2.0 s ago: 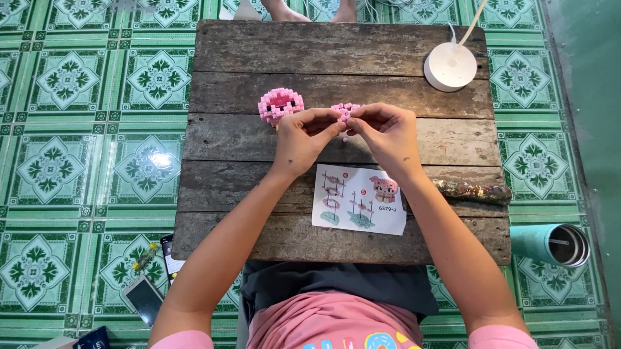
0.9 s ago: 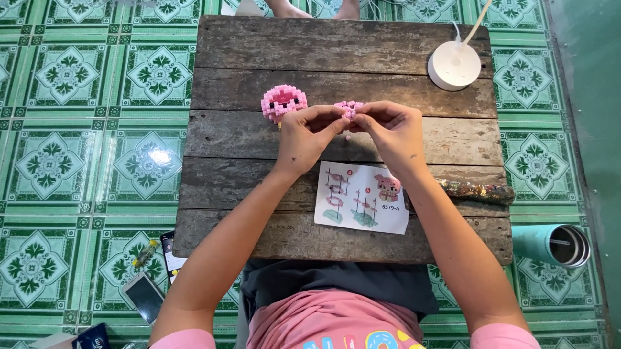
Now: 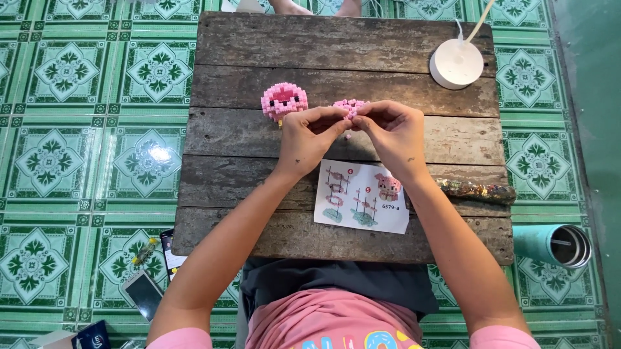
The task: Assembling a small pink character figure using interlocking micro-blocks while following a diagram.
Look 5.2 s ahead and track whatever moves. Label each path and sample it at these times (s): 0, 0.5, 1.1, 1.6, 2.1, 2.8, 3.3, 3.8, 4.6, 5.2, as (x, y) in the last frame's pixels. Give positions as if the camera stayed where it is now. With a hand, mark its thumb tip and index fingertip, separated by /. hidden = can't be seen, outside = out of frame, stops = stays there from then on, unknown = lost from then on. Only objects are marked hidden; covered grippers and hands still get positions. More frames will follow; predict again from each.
small pink micro-block sub-assembly: (351, 113) (352, 113) (341, 203) (338, 200) (338, 201) (338, 201) (337, 208) stops
left hand: (351, 121)/(351, 109) (348, 118)/(350, 106) (338, 209)/(339, 206) (332, 214)/(339, 208) stops
right hand: (351, 116)/(354, 108) (355, 109)/(359, 105) (369, 119)/(371, 114) (372, 113)/(372, 111) (377, 107)/(370, 107) (370, 139)/(369, 136) (362, 202)/(354, 195) (354, 209)/(350, 209) (354, 212)/(348, 211) (352, 215)/(351, 213)

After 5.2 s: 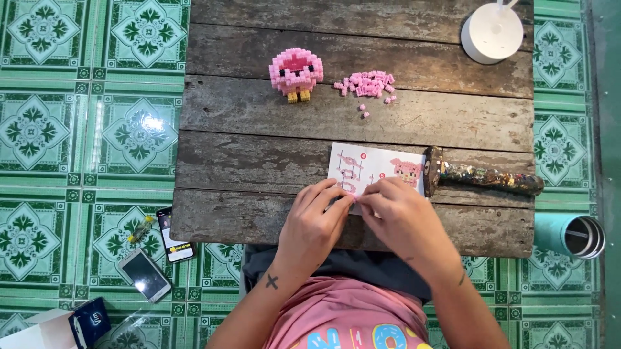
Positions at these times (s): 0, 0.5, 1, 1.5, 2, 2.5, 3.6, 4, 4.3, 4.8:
left hand: (348, 204)/(351, 199) (351, 204)/(350, 198) (342, 201)/(348, 186) (343, 202)/(347, 198) (342, 201)/(347, 198) (342, 201)/(346, 198) (353, 208)/(345, 197) (346, 203)/(347, 198) stops
right hand: (365, 204)/(365, 202) (347, 97)/(354, 95) (353, 199)/(356, 195) (358, 212)/(353, 201) (367, 203)/(359, 201) (362, 200)/(355, 198) (377, 94)/(384, 88) (383, 126)/(382, 115) (383, 190)/(376, 186) (386, 198)/(380, 196)

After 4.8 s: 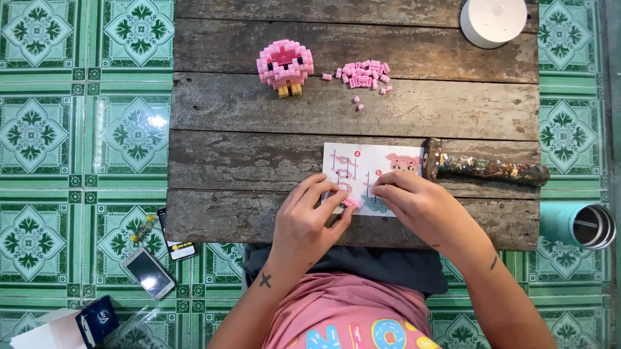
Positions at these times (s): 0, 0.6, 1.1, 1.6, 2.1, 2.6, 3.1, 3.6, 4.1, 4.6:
right hand: (383, 193)/(377, 191) (366, 203)/(363, 205) (363, 204)/(363, 206) (373, 120)/(374, 117) (365, 87)/(369, 82) (371, 176)/(363, 170) (361, 188)/(357, 186) (357, 191)/(353, 190) stops

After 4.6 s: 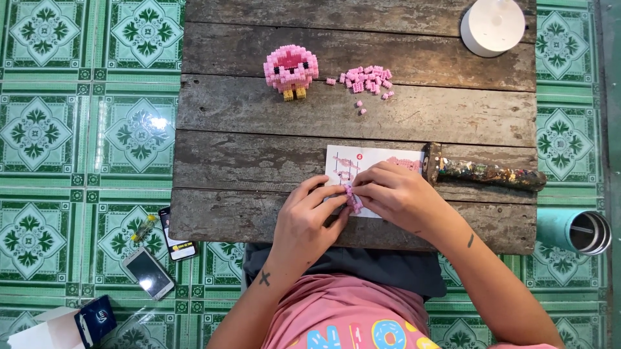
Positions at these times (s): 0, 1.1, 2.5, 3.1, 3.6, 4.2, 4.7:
tiny pink single-stud block: (359, 104) (359, 104) (359, 104) (359, 104) (359, 104) (366, 146) (372, 182)
right hand: (358, 193)/(358, 193) (358, 195)/(356, 193) (364, 197)/(362, 195) (358, 193)/(355, 193) (355, 195)/(357, 196) (368, 117)/(368, 113) (384, 190)/(379, 187)

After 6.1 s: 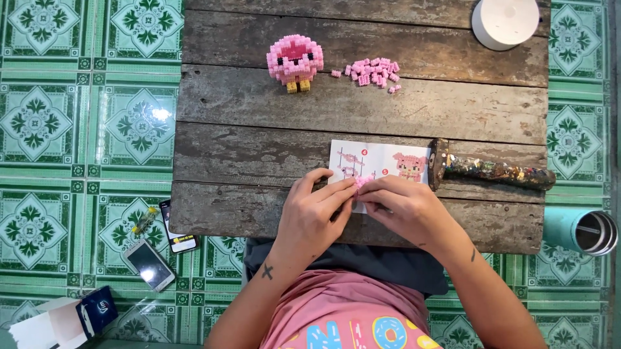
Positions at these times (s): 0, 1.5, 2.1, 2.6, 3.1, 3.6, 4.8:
small pink micro-block sub-assembly: (362, 183) (355, 194) stops
small pink micro-block: hidden hidden (372, 161) (372, 181) (371, 180) (359, 183) (358, 183)
left hand: (350, 198)/(357, 187) (357, 203)/(352, 194) (356, 208)/(349, 198) (355, 209)/(351, 194) (356, 209)/(351, 190) stops
right hand: (365, 198)/(364, 200) (353, 77)/(359, 66) (379, 170)/(376, 167) (382, 189)/(376, 184) (378, 187)/(376, 187) (366, 189)/(362, 188) (367, 189)/(365, 189)

